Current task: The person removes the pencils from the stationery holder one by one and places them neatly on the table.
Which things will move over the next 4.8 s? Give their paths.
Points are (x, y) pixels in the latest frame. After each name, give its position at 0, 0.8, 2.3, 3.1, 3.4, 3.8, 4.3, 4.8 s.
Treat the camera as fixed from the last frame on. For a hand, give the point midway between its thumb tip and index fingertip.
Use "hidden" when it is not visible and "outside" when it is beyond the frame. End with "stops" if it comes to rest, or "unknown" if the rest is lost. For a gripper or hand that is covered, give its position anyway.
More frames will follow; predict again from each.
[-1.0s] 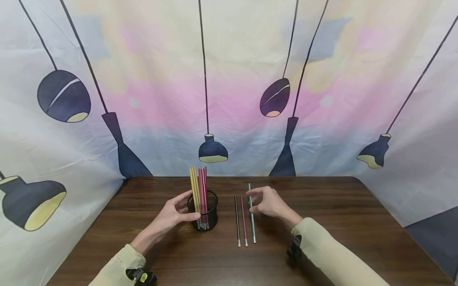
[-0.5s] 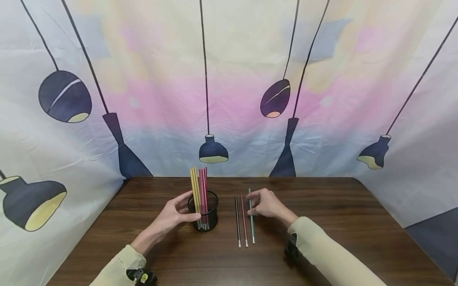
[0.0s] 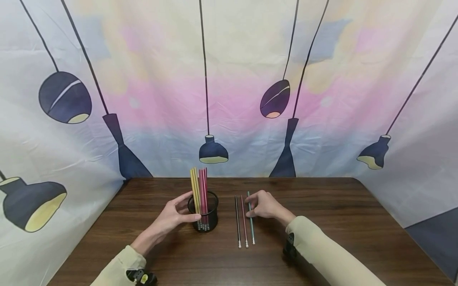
teal pencil: (251, 218) (251, 220) (251, 221) (248, 200) stops
right hand: (241, 210) (240, 211) (242, 210) (228, 200) (219, 200) (209, 196) (201, 194) (198, 194)

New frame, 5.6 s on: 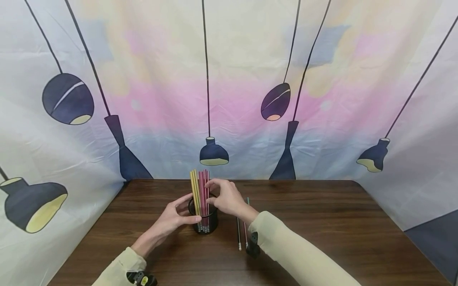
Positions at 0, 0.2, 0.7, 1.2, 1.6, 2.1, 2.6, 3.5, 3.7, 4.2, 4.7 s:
red pencil: (208, 199) (208, 199) (210, 199) (210, 197) (210, 195) (210, 190) (212, 181) (233, 190) (240, 200) (255, 215) (260, 217)
right hand: (198, 195) (198, 196) (199, 192) (199, 191) (200, 187) (200, 181) (202, 174) (223, 181) (230, 191) (246, 206) (251, 208)

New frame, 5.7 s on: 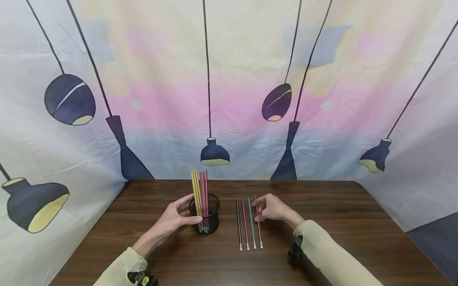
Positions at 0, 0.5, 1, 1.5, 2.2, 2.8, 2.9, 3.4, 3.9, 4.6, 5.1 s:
right hand: (248, 215) (249, 215) (248, 215) (248, 213) (247, 210) (235, 206) (233, 206) (218, 198) (208, 193) (198, 189) (196, 191)

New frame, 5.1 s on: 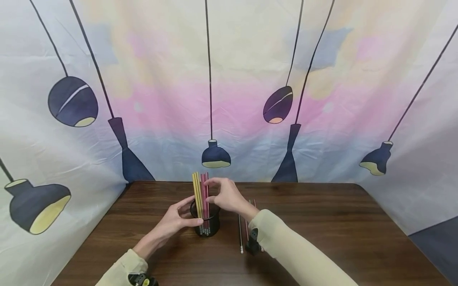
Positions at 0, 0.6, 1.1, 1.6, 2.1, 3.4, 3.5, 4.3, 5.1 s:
red pencil: (208, 201) (208, 201) (208, 200) (211, 197) (211, 193) (218, 180) (222, 181) (254, 208) (267, 219)
right hand: (198, 193) (199, 195) (200, 196) (201, 189) (201, 184) (209, 170) (212, 171) (245, 197) (258, 209)

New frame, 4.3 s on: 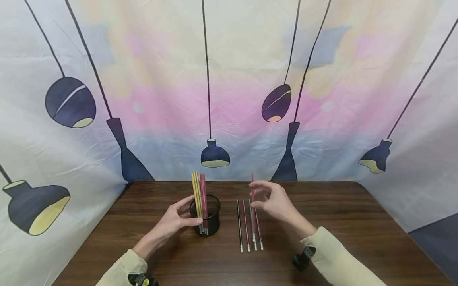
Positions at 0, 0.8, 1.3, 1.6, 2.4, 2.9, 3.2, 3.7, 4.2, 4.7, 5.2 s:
red pencil: (253, 207) (267, 218) (266, 220) (266, 221) (265, 222) (264, 223) (265, 224) (264, 224) (260, 205) stops
right hand: (244, 196) (257, 208) (257, 211) (256, 212) (253, 215) (253, 215) (253, 215) (254, 215) (254, 212) (244, 205) (222, 197)

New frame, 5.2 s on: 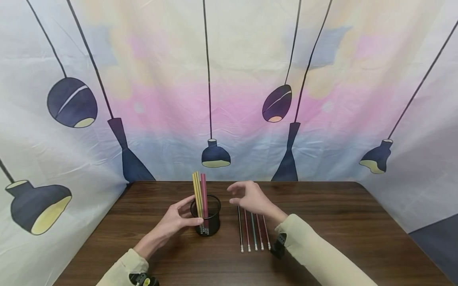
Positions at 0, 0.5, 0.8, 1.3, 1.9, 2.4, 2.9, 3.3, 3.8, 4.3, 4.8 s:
red pencil: (206, 203) (206, 203) (206, 203) (205, 202) (208, 202) (209, 201) (209, 201) (210, 200) (212, 196) (212, 191) (216, 183)
right hand: (223, 197) (208, 195) (202, 195) (197, 195) (199, 192) (200, 190) (198, 192) (200, 190) (203, 186) (202, 181) (207, 173)

